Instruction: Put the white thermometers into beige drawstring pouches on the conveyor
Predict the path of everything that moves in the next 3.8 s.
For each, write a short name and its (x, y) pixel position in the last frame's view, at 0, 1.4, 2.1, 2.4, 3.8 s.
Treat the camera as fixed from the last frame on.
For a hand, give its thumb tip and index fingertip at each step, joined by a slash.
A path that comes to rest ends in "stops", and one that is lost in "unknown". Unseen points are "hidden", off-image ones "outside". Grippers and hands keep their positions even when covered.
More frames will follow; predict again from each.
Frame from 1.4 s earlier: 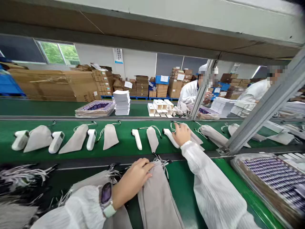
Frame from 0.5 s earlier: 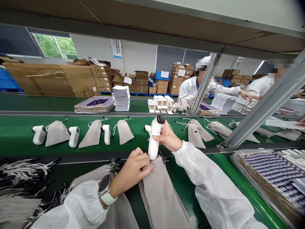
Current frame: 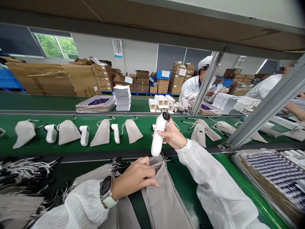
white thermometer: hidden (178, 132) (174, 117) (174, 117) hidden
beige drawstring pouch: (164, 196) (200, 132) stops
beige drawstring pouch: hidden (166, 191) (166, 191) (166, 191) (153, 178)
left hand: (159, 182)/(146, 184) (146, 164)/(151, 156) (144, 164)/(149, 163) (147, 163)/(147, 166) (142, 137)/(141, 153)
right hand: (158, 133)/(162, 117) (176, 128)/(175, 129) (173, 119)/(180, 107) (174, 119)/(181, 106) (156, 153)/(148, 145)

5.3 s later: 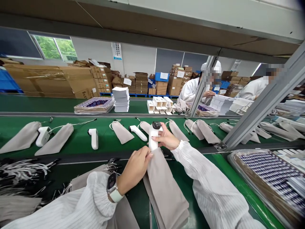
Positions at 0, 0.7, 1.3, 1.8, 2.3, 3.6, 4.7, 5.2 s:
white thermometer: (121, 136) (121, 136) (121, 136) (175, 124) hidden hidden hidden hidden
white thermometer: (138, 132) (138, 132) (138, 132) (138, 132) (138, 132) (182, 121) hidden hidden
white thermometer: (94, 138) (94, 138) (94, 138) (94, 138) (94, 138) (94, 138) (94, 138) (145, 129)
beige drawstring pouch: (166, 184) (149, 163) (207, 130) hidden hidden hidden hidden hidden
beige drawstring pouch: hidden (170, 189) (170, 189) (170, 189) (147, 188) (167, 138) hidden hidden
beige drawstring pouch: hidden hidden hidden hidden hidden (162, 194) (162, 174) (167, 139)
left hand: (152, 154)/(150, 160) (142, 138)/(144, 148) (150, 165)/(153, 161) (146, 164)/(146, 167) (145, 151)/(145, 153) (145, 166)/(148, 167) (144, 150)/(140, 162) (153, 169)/(154, 164)
right hand: (154, 136)/(155, 126) (144, 155)/(143, 144) (187, 131)/(188, 123) (177, 122)/(182, 113) (147, 148)/(146, 151) (182, 126)/(184, 121) (167, 127)/(164, 131) (168, 126)/(170, 121)

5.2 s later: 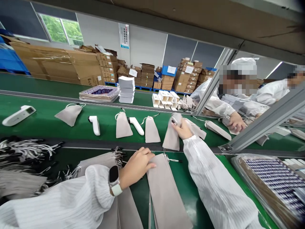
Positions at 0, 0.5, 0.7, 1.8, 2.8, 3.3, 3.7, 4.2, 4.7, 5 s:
white thermometer: (155, 122) (183, 119) (164, 129) hidden hidden hidden hidden hidden hidden hidden
white thermometer: (137, 125) (137, 125) (137, 125) (137, 125) (174, 117) hidden hidden hidden hidden hidden
white thermometer: (95, 125) (95, 125) (95, 125) (95, 125) (95, 125) (95, 125) (95, 125) (95, 125) (163, 127) (161, 128)
beige drawstring pouch: (173, 134) (166, 137) (166, 137) (166, 137) hidden hidden hidden hidden hidden hidden
beige drawstring pouch: (166, 191) (166, 191) (165, 190) (192, 121) (207, 135) (207, 135) hidden hidden hidden hidden
beige drawstring pouch: hidden hidden hidden (158, 195) (169, 190) (144, 182) (172, 165) (184, 126) (199, 132) (199, 132)
beige drawstring pouch: hidden hidden hidden hidden hidden (167, 196) (167, 196) (167, 196) (167, 196) (159, 194)
left hand: (156, 162)/(157, 157) (155, 158)/(150, 162) (158, 157)/(153, 161) (155, 158)/(152, 154) (155, 155)/(154, 160) (145, 141)/(145, 145) (146, 136)/(144, 150) (162, 187)/(166, 180) (150, 169)/(149, 167) (153, 164)/(149, 169)
right hand: (174, 121)/(176, 116) (180, 121)/(186, 111) (166, 129)/(171, 112) (185, 122)/(194, 115) (170, 120)/(173, 107) (147, 143)/(147, 145) (166, 125)/(163, 129) (185, 126)/(192, 117) (169, 132)/(168, 123) (159, 131)/(171, 111)

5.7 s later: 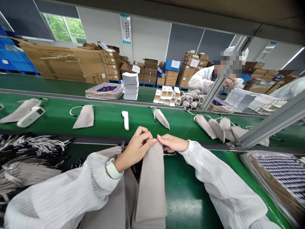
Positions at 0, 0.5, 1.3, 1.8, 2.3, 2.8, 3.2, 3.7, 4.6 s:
white thermometer: (125, 120) (125, 120) (125, 120) (149, 120) (155, 109) (146, 125) hidden hidden hidden
beige drawstring pouch: (152, 181) (137, 173) (190, 119) (206, 125) stops
beige drawstring pouch: hidden (156, 182) (156, 182) (156, 182) (171, 176) (154, 170) (160, 157) (155, 140) (160, 144)
left hand: (155, 140)/(152, 145) (149, 128)/(153, 136) (160, 167)/(161, 168) (153, 156)/(155, 154) (156, 148)/(154, 153) (150, 138)/(148, 142) (150, 139)/(144, 147) (153, 144)/(147, 159) (154, 151)/(155, 158)
right hand: (157, 136)/(158, 148) (154, 158)/(146, 146) (187, 121)/(194, 112) (151, 129)/(150, 123) (159, 115)/(166, 99) (151, 120)/(149, 124) (160, 112)/(160, 121) (172, 108)/(168, 116) (193, 101)/(181, 108)

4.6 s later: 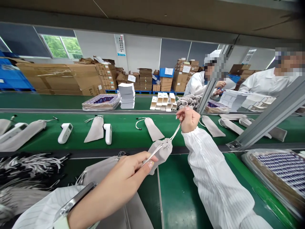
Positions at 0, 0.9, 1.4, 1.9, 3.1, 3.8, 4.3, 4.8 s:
white thermometer: (108, 133) (108, 133) (108, 133) (108, 133) (155, 125) (149, 123) hidden hidden
beige drawstring pouch: (159, 153) (157, 156) (163, 130) (225, 129) stops
beige drawstring pouch: hidden hidden hidden hidden (148, 194) (144, 193) (122, 194) (139, 195)
left hand: (154, 162)/(155, 169) (152, 160)/(149, 176) (140, 164)/(147, 151) unknown
right hand: (187, 107)/(177, 114) (168, 116)/(164, 123) (160, 127)/(161, 122) (150, 138)/(149, 130) (152, 126)/(156, 117) (150, 130)/(162, 106) (146, 128)/(143, 142) (142, 153)/(134, 139)

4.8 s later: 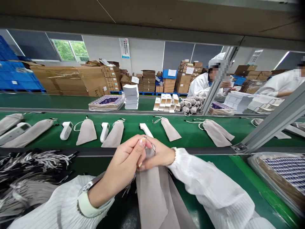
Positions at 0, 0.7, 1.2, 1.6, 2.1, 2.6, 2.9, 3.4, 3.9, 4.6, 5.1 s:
white thermometer: (145, 130) (145, 130) (154, 119) (138, 122) hidden hidden hidden hidden hidden hidden hidden
white thermometer: (104, 132) (104, 132) (104, 132) (104, 132) (104, 132) (104, 132) (104, 132) (144, 130) (138, 127) hidden hidden
beige drawstring pouch: (152, 184) (169, 135) (190, 133) stops
beige drawstring pouch: (158, 194) (158, 194) (152, 191) (149, 185) (127, 181) (133, 190) (170, 134) (199, 132) stops
beige drawstring pouch: hidden hidden hidden hidden (157, 188) (157, 188) (157, 188) (157, 188) (158, 182) (150, 172) (160, 150)
left hand: (144, 139)/(150, 150) (150, 163)/(152, 166) (156, 160)/(146, 167) (156, 149)/(152, 155) (146, 138)/(144, 145) (148, 145)/(150, 158) (151, 166)/(152, 165) (152, 164)/(151, 171) (158, 154)/(159, 160) (145, 145)/(145, 151) (151, 149)/(157, 146)
right hand: (149, 150)/(140, 137) (165, 129)/(165, 128) (160, 124)/(163, 114) (160, 126)/(167, 104) (158, 124)/(157, 135) (144, 163)/(138, 142) (180, 118)/(186, 114) (154, 136)/(156, 129) (157, 126)/(162, 104) (166, 116)/(164, 119) (161, 132)/(159, 117)

